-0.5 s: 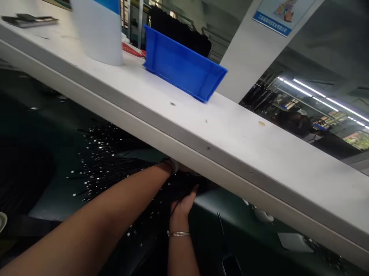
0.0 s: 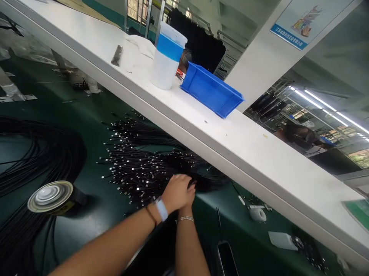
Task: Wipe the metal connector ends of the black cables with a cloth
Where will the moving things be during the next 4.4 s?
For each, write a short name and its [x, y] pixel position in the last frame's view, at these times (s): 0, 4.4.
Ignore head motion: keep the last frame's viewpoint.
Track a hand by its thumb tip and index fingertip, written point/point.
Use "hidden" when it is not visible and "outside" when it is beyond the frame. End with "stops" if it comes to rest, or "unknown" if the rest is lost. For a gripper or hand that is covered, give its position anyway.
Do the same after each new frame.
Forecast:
left hand: [194, 188]/[194, 182] outside

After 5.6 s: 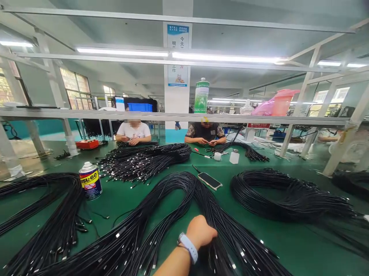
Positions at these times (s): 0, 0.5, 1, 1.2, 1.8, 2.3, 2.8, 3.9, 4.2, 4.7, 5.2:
white wiping cloth: hidden hidden outside outside outside [227, 247] [243, 262] outside outside [220, 271] outside
small bunch of black cables: [212, 236] [202, 241] [200, 246] [204, 249] [207, 252] [195, 252] [200, 260] [209, 242] [208, 239] [204, 234] [203, 233]
left hand: [213, 235]/[208, 228] [208, 239]/[205, 226] [204, 234]/[208, 241] [210, 238]/[214, 246] [212, 246]/[211, 249] outside/[188, 249] [193, 269]/[196, 275] [213, 249]/[210, 246] [214, 250]/[209, 246] [209, 244]/[205, 244] [208, 243]/[205, 242]

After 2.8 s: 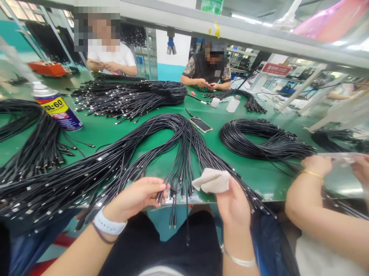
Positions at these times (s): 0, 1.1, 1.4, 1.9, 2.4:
white wiping cloth: [212, 182] [192, 192] [191, 193] [192, 186] [184, 192]
small bunch of black cables: [176, 180] [186, 169] [185, 167] [183, 164] [182, 163]
left hand: [168, 185]/[171, 188] [189, 174]/[187, 172] [189, 174]/[185, 172] [185, 170]/[182, 170] [185, 170]/[183, 169]
right hand: [230, 175]/[223, 173] [190, 185]/[189, 183] [191, 177]/[188, 187] [192, 176]/[187, 188] [189, 174]/[185, 184]

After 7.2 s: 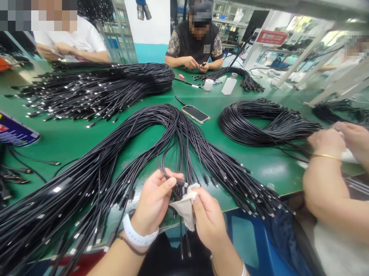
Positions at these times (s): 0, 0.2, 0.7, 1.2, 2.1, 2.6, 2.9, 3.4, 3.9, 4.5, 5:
white wiping cloth: [186, 207] [186, 206] [185, 207] [205, 213] [209, 233] [213, 239] [216, 237] [211, 249] [202, 242] [137, 231] [189, 191]
small bunch of black cables: [178, 172] [177, 173] [178, 172] [187, 189] [187, 189] [187, 189] [187, 189] [187, 189] [187, 189] [191, 184] [204, 179]
pair of black cables: hidden hidden hidden hidden hidden hidden [160, 161] [160, 172] [165, 193] [146, 177] [149, 178]
left hand: [176, 176]/[172, 174] [175, 175]/[171, 176] [178, 173]/[173, 177] [135, 178]/[123, 187] [168, 185]/[158, 192] [177, 182]/[174, 187] [151, 176]/[152, 175] [166, 181]/[166, 183] [170, 204]/[172, 212] [143, 186]/[145, 194] [151, 184]/[148, 199]
right hand: [194, 194]/[188, 205] [195, 195]/[190, 206] [195, 198]/[191, 210] [222, 205]/[217, 220] [226, 219]/[219, 234] [230, 224]/[225, 243] [234, 224]/[227, 240] [227, 231]/[219, 249] [215, 230]/[206, 245] [168, 194]/[163, 202] [204, 187]/[197, 195]

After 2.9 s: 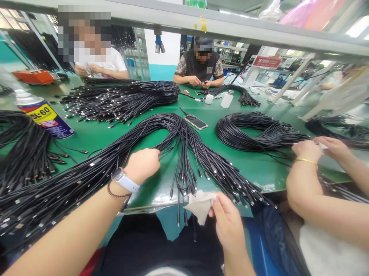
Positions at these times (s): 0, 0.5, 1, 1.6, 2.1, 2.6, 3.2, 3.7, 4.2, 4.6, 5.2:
white wiping cloth: [200, 205] [195, 209] [189, 203] [145, 190] [183, 173] [181, 181] [178, 191] [178, 188] [177, 186] [176, 188] [173, 189]
small bunch of black cables: [184, 179] [184, 179] [184, 179] [186, 172] [197, 171] stops
pair of black cables: [164, 153] [163, 159] [165, 174] [152, 164] [154, 164] [162, 168] [171, 164] [173, 164] [168, 166] [168, 166] [162, 164]
left hand: [156, 163]/[157, 163] [166, 166]/[167, 169] [168, 180]/[170, 190] [150, 170]/[150, 177] [156, 167]/[152, 179] [163, 168]/[171, 174] [180, 170]/[180, 174] [183, 173]/[183, 175] [174, 172]/[176, 170] [173, 172]/[176, 171] [168, 168]/[169, 170]
right hand: [213, 195]/[209, 209] [206, 196]/[201, 211] [198, 194]/[192, 206] [168, 170]/[164, 176] [194, 171]/[189, 177] unknown

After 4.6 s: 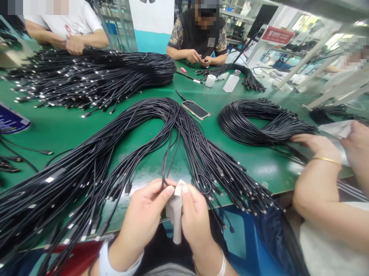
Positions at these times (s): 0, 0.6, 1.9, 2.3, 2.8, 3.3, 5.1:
white wiping cloth: [176, 209] [172, 209] [177, 204] [175, 204] [199, 209] [168, 204] hidden
pair of black cables: [165, 176] [157, 176] [162, 177] [160, 177] [160, 178] [155, 180] [125, 175]
left hand: [173, 186]/[176, 182] [166, 183]/[166, 183] [176, 181]/[171, 193] [176, 182]/[171, 194] [172, 179]/[168, 194] [152, 199]/[144, 217] [143, 183]/[139, 189]
right hand: [183, 188]/[175, 202] [182, 202]/[177, 218] [182, 192]/[179, 206] [183, 189]/[183, 205] [217, 201]/[206, 213] [189, 187]/[182, 200] unknown

